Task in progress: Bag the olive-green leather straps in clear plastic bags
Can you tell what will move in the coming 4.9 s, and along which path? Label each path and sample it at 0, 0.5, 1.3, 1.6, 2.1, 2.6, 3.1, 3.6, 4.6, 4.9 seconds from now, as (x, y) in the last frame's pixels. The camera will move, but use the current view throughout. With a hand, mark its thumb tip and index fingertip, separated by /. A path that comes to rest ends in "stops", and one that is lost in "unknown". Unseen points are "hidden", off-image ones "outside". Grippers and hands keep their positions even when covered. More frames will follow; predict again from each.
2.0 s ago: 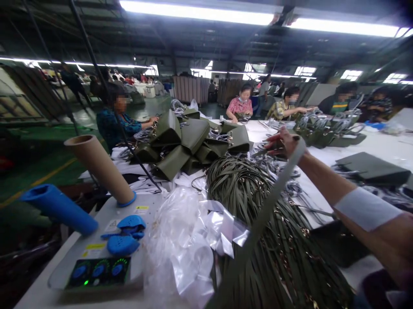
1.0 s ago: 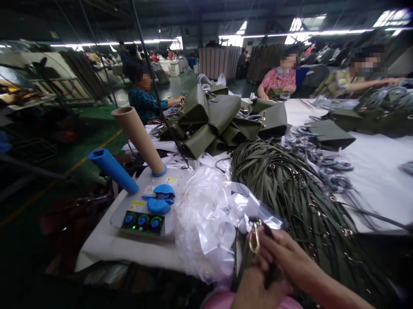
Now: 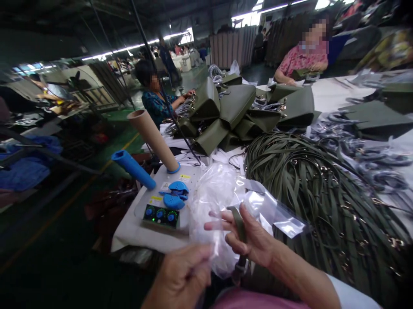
olive-green leather strap: (240, 227) (217, 239) (229, 242) (240, 263) (234, 268) (223, 273) (223, 268) (223, 270) (213, 262) (212, 268)
clear plastic sleeve bag: (214, 249) (211, 272) outside (204, 295) (208, 282) (207, 279) (212, 283) (221, 283) (189, 282) (196, 284)
right hand: (236, 205)/(218, 215) (197, 247)/(202, 250) (213, 256)/(212, 248) (246, 265)/(235, 246) (244, 282)/(233, 264) (233, 283)/(226, 269) (221, 276)/(221, 269) (211, 265)/(221, 270) (232, 268)/(244, 269) (228, 265)/(235, 268)

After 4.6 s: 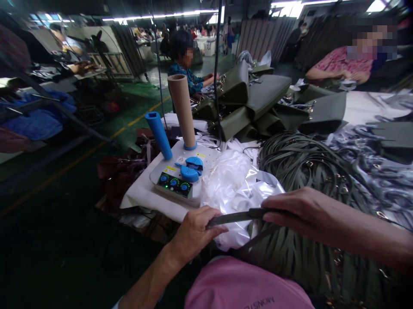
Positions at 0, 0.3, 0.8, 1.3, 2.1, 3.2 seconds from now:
olive-green leather strap: (239, 217) (235, 223) (243, 218) (237, 224) (233, 228) (230, 226)
clear plastic sleeve bag: (212, 230) (217, 233) (212, 249) hidden hidden hidden
left hand: (229, 230)/(225, 222) (239, 237)/(232, 232) (240, 230)/(231, 238) (240, 242)/(234, 235) (248, 240)/(242, 235) (238, 236)/(230, 201)
right hand: (264, 219)/(271, 225) (254, 221)/(259, 225) (251, 230)/(252, 225) (243, 235)/(243, 226) (239, 232)/(238, 230) (229, 230)/(230, 234)

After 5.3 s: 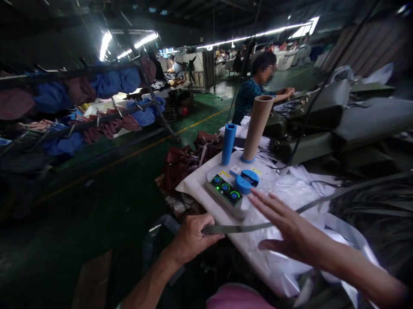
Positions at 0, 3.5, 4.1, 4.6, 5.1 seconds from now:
olive-green leather strap: (239, 228) hidden hidden (195, 173) (250, 181)
clear plastic sleeve bag: (161, 236) hidden hidden (195, 173) (252, 182)

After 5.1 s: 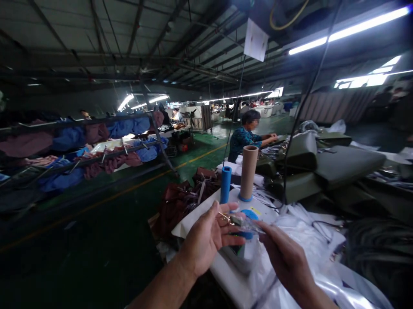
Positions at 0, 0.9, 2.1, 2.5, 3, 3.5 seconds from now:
olive-green leather strap: (247, 224) (262, 253) (257, 254) (275, 272) (246, 234) (284, 259)
clear plastic sleeve bag: (248, 225) (262, 255) (257, 256) (275, 275) (247, 238) (283, 261)
left hand: (216, 203)/(237, 207) (253, 252)/(255, 255) (245, 239)/(243, 227) (264, 274)/(268, 302) (233, 201)/(238, 192) (278, 289)/(277, 277)
right hand: (262, 238)/(254, 225) (276, 256)/(275, 264) (274, 257)/(277, 268) (290, 293)/(272, 270) (267, 286)/(260, 308) (318, 257)/(325, 261)

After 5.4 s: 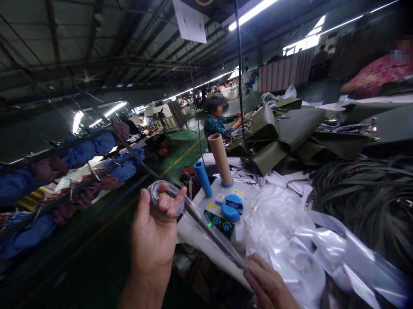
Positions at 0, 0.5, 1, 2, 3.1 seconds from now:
olive-green leather strap: (181, 202) (208, 212) (205, 242) (249, 247) (220, 235)
clear plastic sleeve bag: (181, 203) (208, 212) (205, 242) (249, 247) (220, 235)
left hand: (146, 190)/(166, 188) (213, 215)/(216, 216) (181, 225)/(202, 230) (259, 266)/(257, 251) (229, 246)/(232, 244)
right hand: (245, 276)/(238, 281) (291, 296)/(288, 308) (244, 244)/(245, 261) (266, 206)/(246, 206) unknown

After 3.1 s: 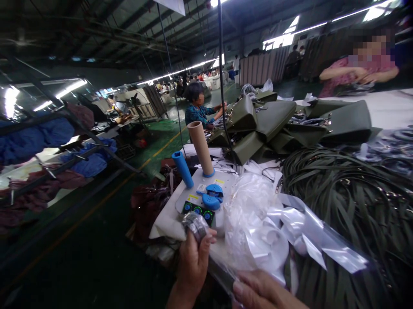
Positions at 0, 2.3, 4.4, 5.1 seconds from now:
white paper strip: hidden hidden (248, 167) (272, 150)

